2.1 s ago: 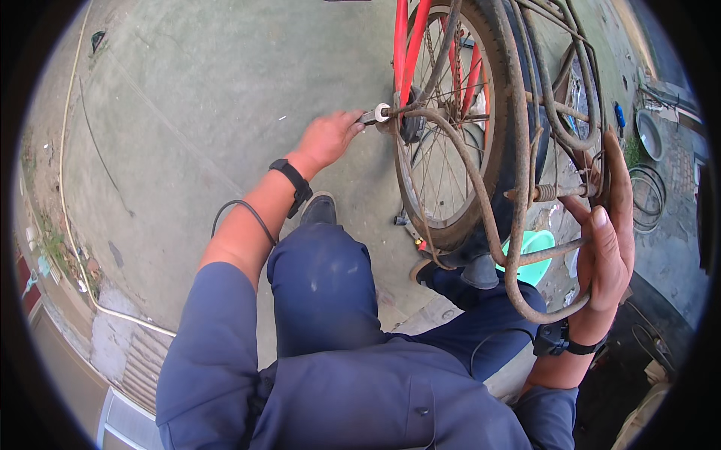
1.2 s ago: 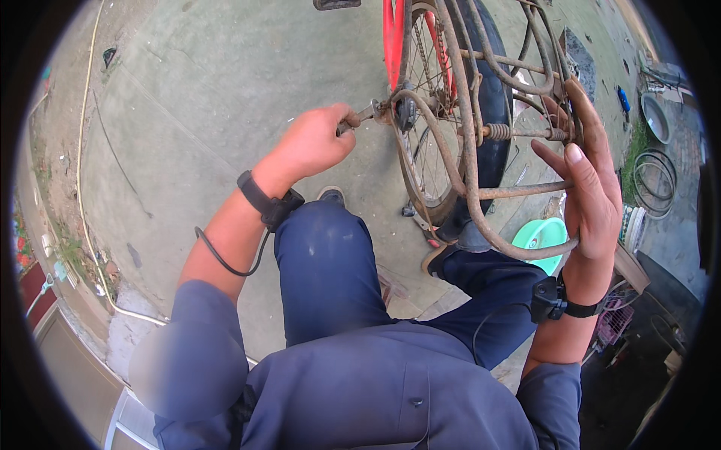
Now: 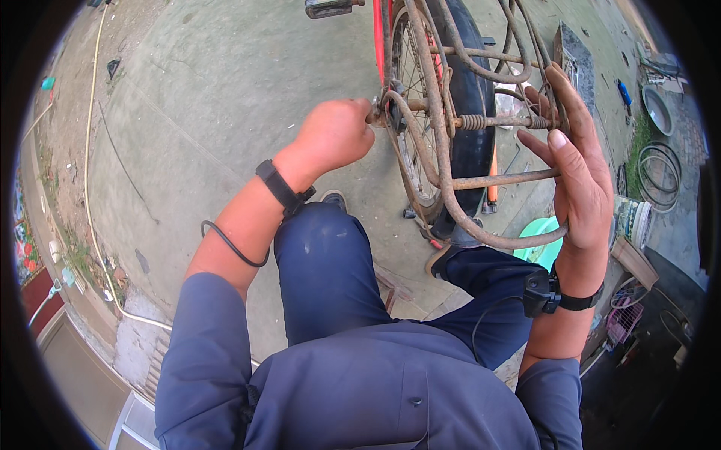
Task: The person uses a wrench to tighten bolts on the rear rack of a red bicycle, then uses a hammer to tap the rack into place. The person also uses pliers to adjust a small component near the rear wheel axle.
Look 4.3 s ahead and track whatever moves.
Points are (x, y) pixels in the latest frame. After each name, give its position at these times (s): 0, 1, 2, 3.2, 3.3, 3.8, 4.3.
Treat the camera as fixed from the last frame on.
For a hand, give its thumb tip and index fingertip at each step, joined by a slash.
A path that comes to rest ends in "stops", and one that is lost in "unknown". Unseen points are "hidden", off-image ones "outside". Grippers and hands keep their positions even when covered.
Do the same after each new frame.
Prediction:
left hand: (359, 126)/(360, 122) (376, 114)/(366, 104) (375, 95)/(366, 98) (369, 107)/(362, 108) (370, 108)/(363, 108) (373, 107)/(364, 107) (374, 100)/(363, 100)
right hand: (563, 132)/(554, 74) (567, 133)/(554, 73) (572, 167)/(552, 89) (574, 182)/(545, 87) (570, 163)/(540, 77) (568, 168)/(547, 89) (567, 169)/(547, 92)

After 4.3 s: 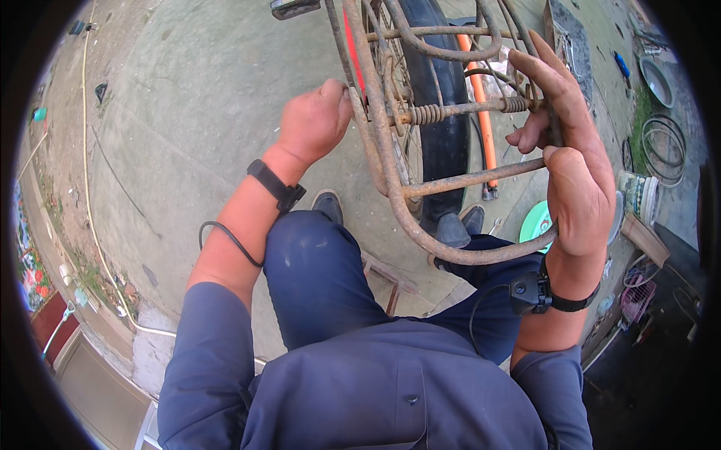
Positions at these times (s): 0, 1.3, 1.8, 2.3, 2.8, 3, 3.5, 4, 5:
large silver open-end wrench: hidden (322, 58) (328, 95) (331, 93) (325, 64) (306, 52) (204, 110) (340, 351) (523, 186)
left hand: (348, 96)/(337, 98) (329, 43)/(328, 57) (342, 93)/(334, 90) (346, 92)/(338, 89) (336, 57)/(334, 71) (323, 50)/(322, 64) (183, 91)/(203, 98) (342, 360)/(340, 335) (377, 177)/(366, 132)
right hand: (559, 156)/(528, 66) (564, 167)/(527, 83) (566, 160)/(527, 78) (565, 163)/(528, 77) (556, 165)/(519, 73) (555, 161)/(517, 71) (536, 114)/(505, 54) (523, 76)/(505, 37) (530, 174)/(513, 165)

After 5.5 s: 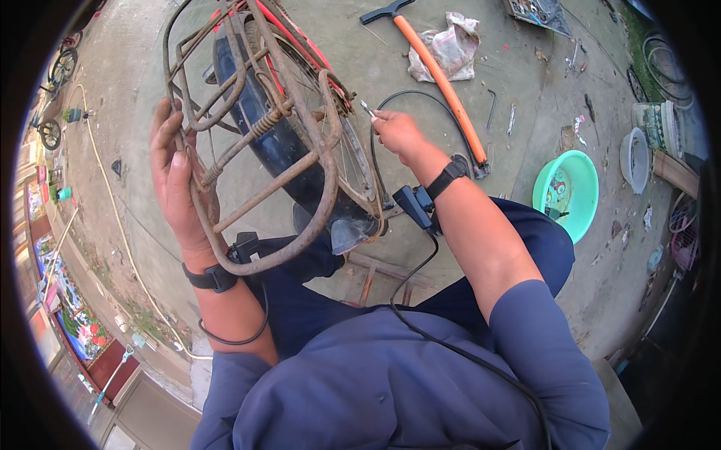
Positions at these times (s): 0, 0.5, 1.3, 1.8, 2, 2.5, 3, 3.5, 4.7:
large silver open-end wrench: (373, 116) (364, 112) (371, 124) (378, 117) (380, 112) (386, 109) (373, 124) (370, 120) (367, 125)
left hand: (174, 155)/(176, 113) (176, 163)/(173, 116) (178, 170)/(170, 121) (179, 173)/(166, 129) (178, 170)/(167, 127) (177, 168)/(170, 119) (176, 167)/(168, 118) (167, 169)/(165, 118) (168, 169)/(163, 119)
right hand: (371, 119)/(370, 114) (362, 118)/(363, 109) (377, 142)/(374, 139) (382, 123)/(379, 120) (392, 115)/(386, 111) (385, 124)/(382, 129) (386, 137)/(381, 140) (380, 133)/(379, 133) (370, 141)/(371, 136)

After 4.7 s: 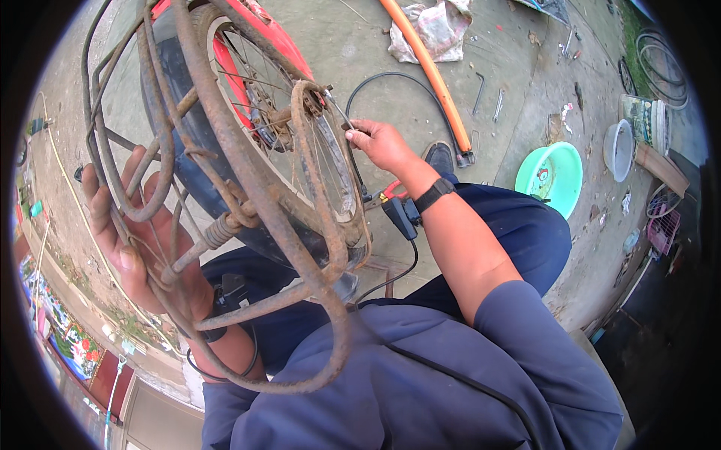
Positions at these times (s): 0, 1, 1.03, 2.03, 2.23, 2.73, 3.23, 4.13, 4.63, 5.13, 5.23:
large silver open-end wrench: (342, 116) (379, 112) (378, 110) hidden hidden hidden hidden hidden hidden (379, 120) (379, 120)
left hand: (118, 256)/(97, 175) (107, 258)/(96, 179) (106, 258)/(96, 179) (113, 249)/(101, 165) (113, 251)/(101, 166) (116, 255)/(99, 170) (118, 256)/(100, 169) (120, 255)/(104, 169) (137, 247)/(120, 171) (167, 207)/(145, 155) (169, 201)/(146, 151)
right hand: (347, 134)/(347, 127) (383, 131)/(392, 126) (383, 131)/(392, 125) (323, 105)/(325, 112) (325, 106)/(326, 113) (331, 106)/(329, 110) (337, 105)/(331, 106) (331, 108)/(333, 106) (340, 109)/(338, 112) (371, 96)/(371, 100) (392, 79)/(391, 83)

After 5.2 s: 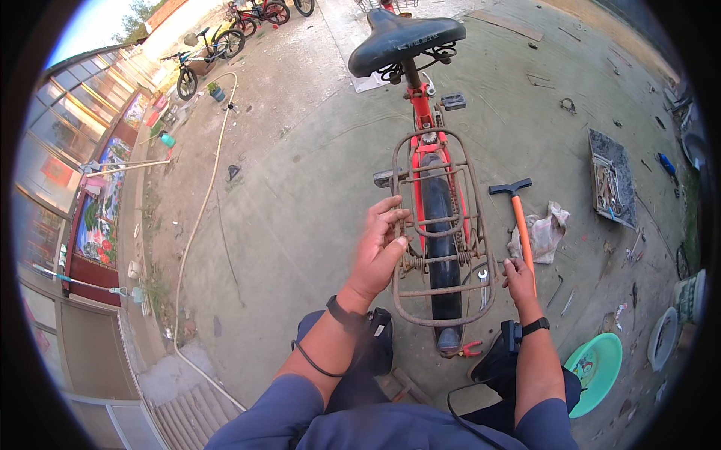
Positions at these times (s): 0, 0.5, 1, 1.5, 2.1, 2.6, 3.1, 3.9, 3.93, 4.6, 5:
left hand: (401, 242)/(407, 214) (407, 250)/(407, 215) (374, 267)/(369, 240) (354, 283)/(358, 269) (355, 280)/(359, 268) (355, 279)/(359, 269) (340, 280)/(345, 270) (336, 278)/(338, 268) stops
right hand: (506, 260)/(504, 264) (604, 267)/(597, 259) (603, 284)/(596, 279) (600, 280)/(593, 276) (600, 280)/(593, 277) (600, 280)/(593, 277) (602, 283)/(594, 278) (676, 316)/(674, 302) (679, 319)/(678, 305) (535, 388)/(541, 384) (512, 392)/(512, 392)

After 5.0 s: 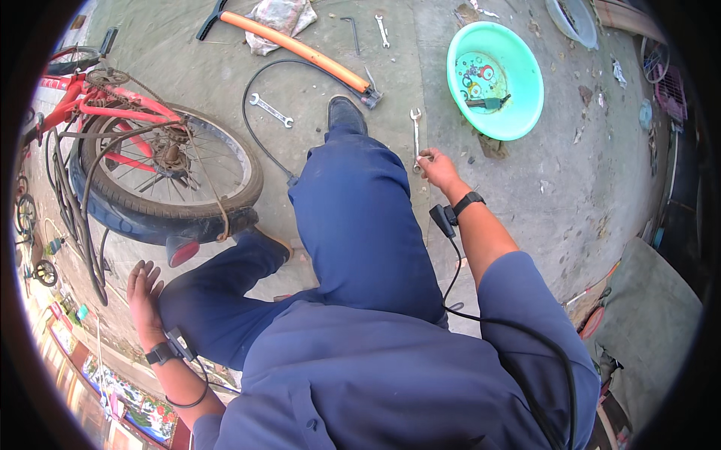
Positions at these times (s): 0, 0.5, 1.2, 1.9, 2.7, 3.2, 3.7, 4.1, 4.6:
small silver open-end wrench: (382, 30) (382, 30) (382, 30) (385, 52) (389, 53) (389, 55) outside outside (218, 112)
left hand: (140, 271)/(142, 260) (135, 270)/(139, 262) (132, 268)/(135, 264) (134, 260)/(135, 251) (135, 266)/(137, 259) (135, 263)/(138, 254) (94, 257)/(101, 238) (58, 238)/(54, 212) (68, 230)/(63, 206)
right hand: (416, 159)/(420, 156) (390, 93)/(397, 80) (370, 63)/(387, 50) (387, 73)/(394, 74) (392, 75)/(397, 72) (392, 73)/(403, 74) outside outside (235, 96)/(242, 92)

